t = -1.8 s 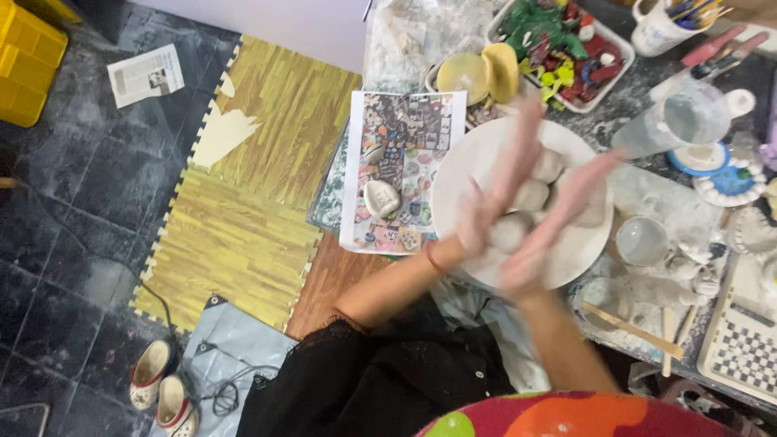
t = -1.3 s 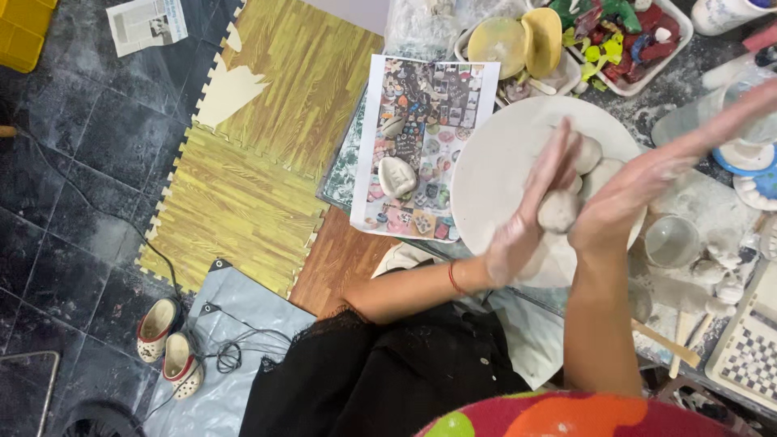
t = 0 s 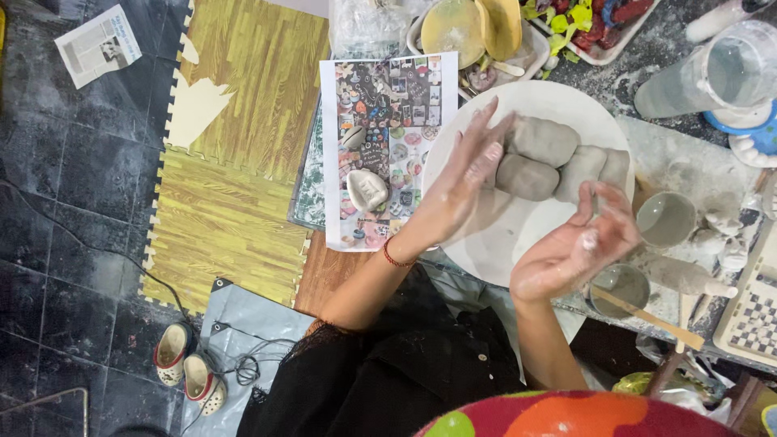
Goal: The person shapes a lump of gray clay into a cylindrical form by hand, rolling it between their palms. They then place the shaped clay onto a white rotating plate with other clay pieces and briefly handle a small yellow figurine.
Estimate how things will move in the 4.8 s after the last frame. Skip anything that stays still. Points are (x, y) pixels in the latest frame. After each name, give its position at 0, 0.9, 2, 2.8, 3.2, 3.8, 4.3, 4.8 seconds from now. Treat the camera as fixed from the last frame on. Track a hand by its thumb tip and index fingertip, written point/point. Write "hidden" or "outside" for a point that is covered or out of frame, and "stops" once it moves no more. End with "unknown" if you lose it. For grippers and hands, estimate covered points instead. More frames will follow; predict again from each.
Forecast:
left hand: (495, 159)/(491, 107) (601, 273)/(581, 229) (637, 303)/(620, 283) (626, 294)/(647, 283) (626, 288)/(654, 278) (621, 305)/(649, 288) (417, 32)/outside (369, 41)/(373, 18)
right hand: (588, 234)/(610, 208) (621, 290)/(647, 285) (645, 302)/(662, 303) (637, 293)/(653, 295) (639, 296)/(648, 288) (618, 309)/(623, 308) (463, 63)/(464, 37) outside

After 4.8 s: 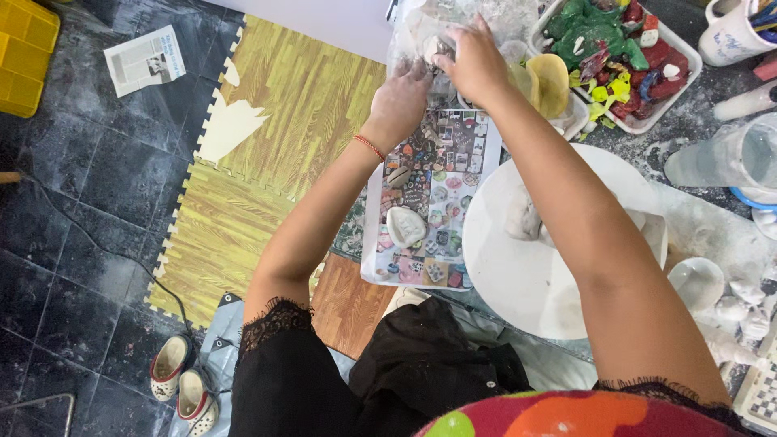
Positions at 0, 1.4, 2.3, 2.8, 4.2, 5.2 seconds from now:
clear plastic bag with a white label: (443, 34) (440, 53) (465, 46) (469, 47) (459, 53) (459, 53)
small scrap of gray clay: (437, 50) (470, 22) hidden hidden (620, 204) (681, 380)
left hand: (419, 97)/(426, 78) (412, 57)/(423, 53) (416, 56)/(405, 45) (416, 62)/(406, 48) (606, 214)/(629, 179) (667, 394)/(702, 374)
right hand: (435, 58)/(446, 26) (468, 37)/(486, 20) (430, 71)/(425, 39) (442, 58)/(434, 53) (683, 279)/(661, 272) (692, 400)/(705, 379)

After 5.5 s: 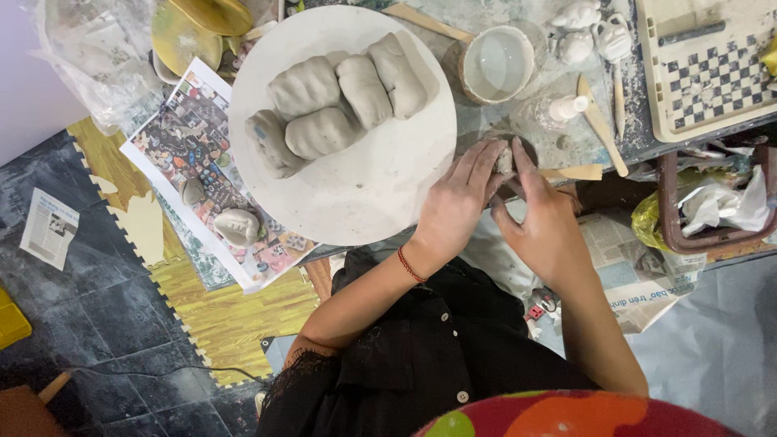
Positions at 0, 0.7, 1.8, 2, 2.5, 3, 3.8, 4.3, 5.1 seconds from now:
clear plastic bag with a white label: (97, 61) (97, 61) (97, 61) (97, 61) (97, 61) (97, 61) (97, 61) (97, 61) (134, 43)
flat wooden stick: (559, 174) (559, 174) (559, 174) (559, 174) (544, 179) (558, 183) (605, 176) (567, 149) (567, 149)
left hand: (502, 179)/(495, 144) (492, 184)/(500, 140) (496, 169)/(489, 135) (497, 166)/(490, 134) (490, 176)/(492, 139) (494, 174)/(494, 140) (488, 167)/(489, 151) (489, 180)/(480, 168) (139, 53)/(78, 56)
right hand: (502, 197)/(518, 140) (502, 189)/(516, 145) (512, 176)/(521, 147) (496, 192)/(511, 153) (499, 192)/(508, 161) (540, 184)/(558, 169) (626, 184)/(628, 189) (522, 178)/(539, 178) (170, 23)/(156, 14)

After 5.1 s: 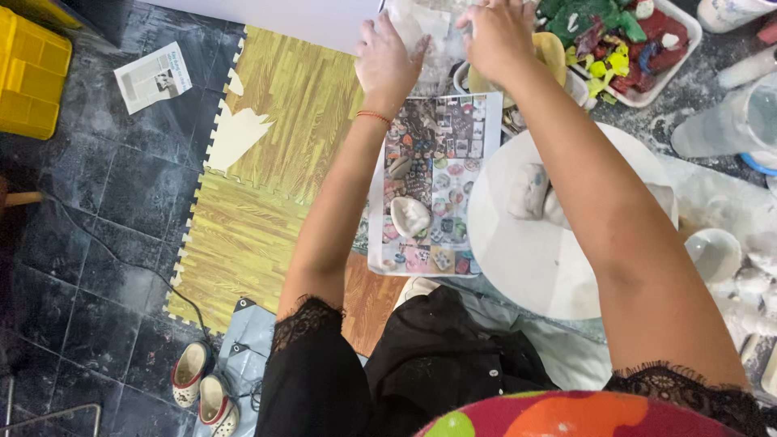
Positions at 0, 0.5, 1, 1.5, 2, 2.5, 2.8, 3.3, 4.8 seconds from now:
clear plastic bag with a white label: (435, 36) (429, 29) (496, 59) (701, 255) (753, 374) (747, 381) (747, 375) (701, 340) (744, 376)
left hand: (423, 42)/(378, 11) (381, 16)/(363, 13) (429, 30)/outside (624, 195)/(658, 147) (689, 306)/(771, 285) (700, 315)/(774, 304) (712, 317)/(765, 289) (669, 291)/(747, 275) (706, 334)/outside
right hand: (467, 40)/(462, 27) (464, 26)/(471, 1) outside (742, 246)/outside (736, 376)/outside (754, 403)/(764, 398) outside (716, 396)/(731, 388) (705, 352)/(723, 353)

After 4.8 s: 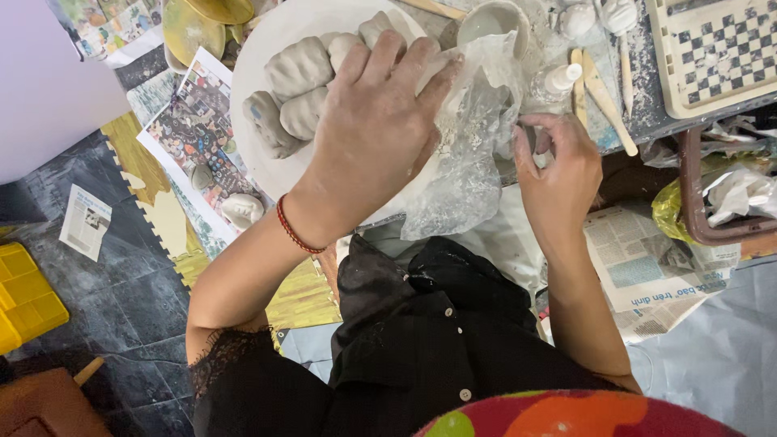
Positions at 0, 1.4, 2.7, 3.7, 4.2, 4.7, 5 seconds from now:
clear plastic bag with a white label: (461, 140) (486, 165) (485, 201) (483, 213) (514, 109) (530, 94) (528, 104)
left hand: (427, 126)/(448, 60) (446, 112)/(451, 71) (459, 130)/(455, 90) (453, 139)/(455, 92) (464, 145)/(455, 114) (474, 142)/(471, 109) (479, 145)/(476, 110)
right hand: (514, 134)/(526, 124) (506, 170)/(490, 141) (503, 160)/(505, 128) (506, 173)/(506, 127) (498, 185)/(496, 155) (496, 184)/(505, 162) (487, 184)/(499, 161)

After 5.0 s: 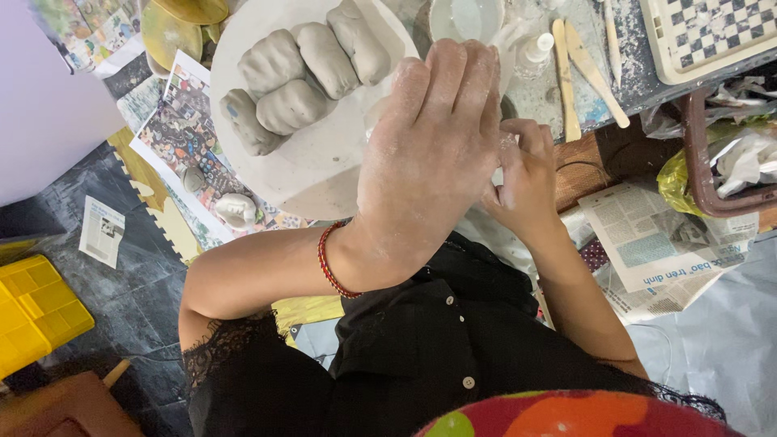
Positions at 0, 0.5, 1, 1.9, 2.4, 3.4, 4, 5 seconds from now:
clear plastic bag with a white label: (505, 73) (464, 207) (450, 161) (415, 128) (415, 121) (384, 107) (151, 14) (101, 25)
left hand: (457, 121)/(451, 83) (448, 113)/(440, 74) (424, 100)/(428, 35) (376, 113)/(387, 47) (371, 127)/(368, 73) (339, 60)/outside (94, 42)/(49, 22) (138, 17)/(73, 7)
right hand: (478, 165)/(489, 140) (483, 161)/(494, 135) (473, 163)/(475, 151) (480, 136)/(502, 118) (493, 125)/(501, 121) (491, 132)/(520, 69) (246, 56)/outside outside

